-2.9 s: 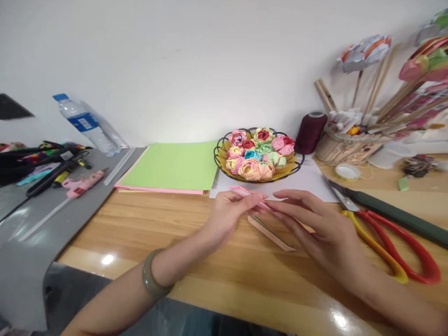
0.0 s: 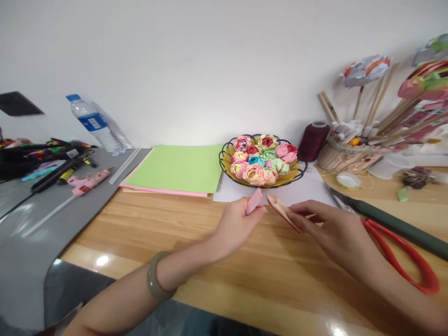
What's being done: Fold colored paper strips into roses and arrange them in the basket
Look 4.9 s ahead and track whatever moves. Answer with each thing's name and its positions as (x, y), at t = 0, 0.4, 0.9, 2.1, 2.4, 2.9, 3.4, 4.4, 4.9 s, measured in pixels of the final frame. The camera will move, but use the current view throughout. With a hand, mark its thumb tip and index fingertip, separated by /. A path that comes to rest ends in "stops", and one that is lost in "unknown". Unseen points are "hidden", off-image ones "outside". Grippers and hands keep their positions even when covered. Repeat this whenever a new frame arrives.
pink folded paper strip: (255, 201) (257, 204) (247, 199) (249, 198) (263, 210) (273, 220) (270, 209) (267, 206) (265, 203)
red-pink folded paper strip: (286, 218) (280, 230) (270, 220) (258, 219) (273, 223) (273, 234) (274, 216) stops
cream folded paper strip: (280, 209) (281, 222) (267, 205) (260, 194) (274, 214) (278, 224) (273, 213) (275, 210) (271, 208)
light blue folded paper strip: hidden (253, 207) (245, 200) hidden hidden hidden (260, 209) (256, 202) (255, 199)
left hand: (266, 209)/(263, 216) (287, 216)/(284, 218) (272, 200)/(270, 207) (261, 192)/(271, 214) (301, 234)/(272, 233) (287, 244)/(287, 244) (287, 225)/(275, 206) (272, 209)/(267, 206) (273, 207)/(265, 198)
right hand: (288, 214)/(286, 219) (274, 219)/(276, 226) (272, 220)/(272, 236) (276, 234)/(266, 229) (284, 215)/(278, 201) (281, 226)/(272, 207) (298, 217)/(292, 214) (292, 224)/(278, 203) (281, 223)/(278, 237)

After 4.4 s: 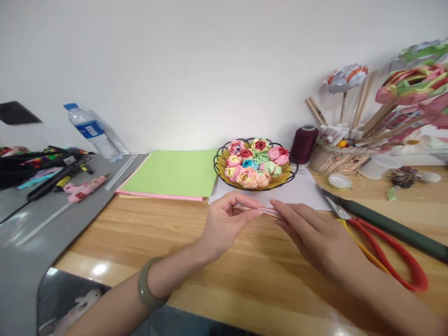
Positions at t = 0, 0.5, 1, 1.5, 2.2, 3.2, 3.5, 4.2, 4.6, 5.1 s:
pink folded paper strip: (258, 208) (256, 205) (253, 210) (256, 211) (259, 232) (255, 262) hidden hidden hidden hidden
red-pink folded paper strip: (263, 216) (263, 216) (265, 221) (264, 231) (267, 236) (261, 258) (265, 235) (274, 224) (290, 230) (311, 203)
cream folded paper strip: (262, 211) (258, 209) hidden hidden hidden hidden hidden (274, 229) (288, 223) (303, 216)
left hand: (262, 210)/(257, 208) (262, 208)/(256, 200) (269, 216)/(278, 214) (270, 214)/(271, 221) (272, 219)/(273, 231) (279, 240)/(274, 254) (276, 222)/(283, 250) (275, 221)/(280, 245) (287, 234)/(275, 254) (323, 214)/(310, 222)
right hand: (282, 225)/(268, 205) (272, 224)/(270, 238) (266, 221)/(265, 244) (265, 268)/(262, 196) (259, 266)/(256, 201) (266, 232)/(265, 237) (271, 216)/(280, 226) (279, 208)/(272, 216) (296, 225)/(285, 229) (321, 190)/(314, 199)

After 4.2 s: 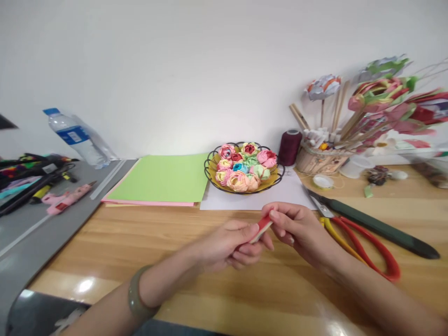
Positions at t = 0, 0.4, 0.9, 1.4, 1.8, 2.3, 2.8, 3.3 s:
red-pink folded paper strip: (262, 226) (275, 231) (295, 204) (299, 208) (294, 209) (286, 204) (280, 202) (269, 201)
cream folded paper strip: (262, 231) (274, 225) (288, 217) (300, 210) (296, 210) (288, 207) (275, 203) (268, 198)
light blue folded paper strip: hidden hidden hidden hidden hidden (296, 200) (294, 196) (279, 211)
left hand: (262, 223)/(267, 247) (274, 235)/(264, 255) (306, 214)/(296, 222) (307, 214)/(301, 224) (308, 217)/(301, 225) (299, 209)/(296, 216) (295, 204)/(293, 212) (276, 206)/(272, 213)
right hand: (266, 210)/(260, 218) (280, 226)/(273, 231) (303, 191)/(298, 199) (303, 192)/(299, 205) (299, 193)/(297, 208) (292, 202)/(290, 214) (295, 199)/(292, 212) (299, 204)/(288, 194)

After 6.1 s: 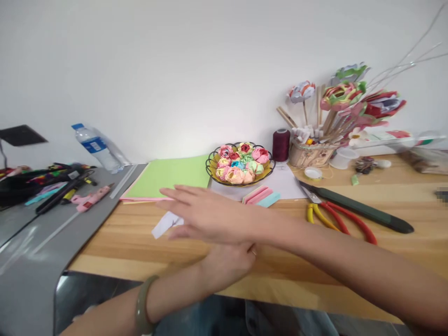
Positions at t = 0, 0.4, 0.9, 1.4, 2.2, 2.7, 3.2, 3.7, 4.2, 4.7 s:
crumpled lilac paper scrap: (167, 224) (171, 214) stops
right hand: (174, 230)/(165, 199) (272, 231)/(268, 235) (277, 232)/(277, 239) (274, 226)/(276, 238) (276, 231)/(272, 240) (277, 235)/(273, 241) (277, 228)/(275, 239) (282, 225)/(280, 236) (296, 242)/(275, 238) (300, 248)/(275, 235)

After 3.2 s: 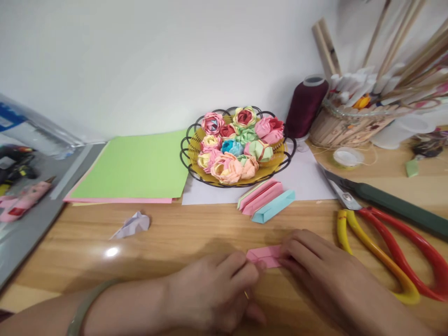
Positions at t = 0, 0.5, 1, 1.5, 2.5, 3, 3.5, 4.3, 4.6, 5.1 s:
pink folded paper strip: (265, 257) (273, 256) (274, 258) (271, 256) (275, 257) (274, 259) (273, 259) (271, 258) (271, 257) (275, 258)
left hand: (265, 325)/(252, 282) (259, 319)/(256, 273) (257, 308)/(261, 269) (254, 297)/(256, 270) (255, 292)/(257, 274) (253, 291)/(255, 276) (252, 290)/(248, 281) (251, 289)/(250, 276) (250, 285)/(253, 270) (254, 272)/(252, 273)
right hand: (290, 254)/(285, 267) (300, 252)/(293, 261) (328, 296)/(287, 270) (325, 286)/(286, 259) (317, 269)/(295, 259) (317, 275)/(298, 268) (314, 269)/(299, 267) (313, 271)/(292, 265) (311, 269)/(290, 263) (310, 274)/(295, 268)

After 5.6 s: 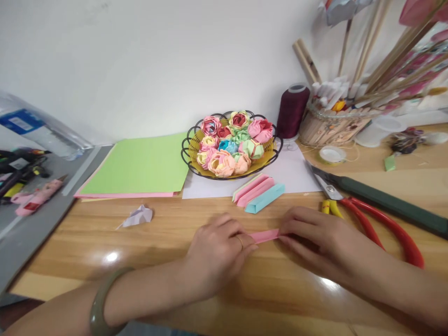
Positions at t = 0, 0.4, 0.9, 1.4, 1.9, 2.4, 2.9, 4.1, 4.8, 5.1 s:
pink folded paper strip: (264, 236) (262, 236) (264, 235) (264, 236) (259, 229) (250, 223) (260, 230) (257, 221) (265, 229) (251, 230)
left hand: (256, 241)/(254, 243) (249, 233)/(247, 239) (247, 234)/(243, 237) (244, 233)/(245, 236) (249, 230)/(247, 236) (247, 223)/(247, 226) (262, 235)/(267, 225) (253, 224)/(254, 228) (254, 237)/(254, 241) (230, 223)/(231, 233)
right hand: (283, 234)/(283, 245) (279, 229)/(285, 241) (280, 225)/(286, 235) (281, 225)/(282, 233) (277, 228)/(278, 238) (267, 231)/(256, 228) (275, 231)/(268, 232) (269, 220)/(261, 225) (290, 229)/(280, 241) (293, 209)/(295, 221)

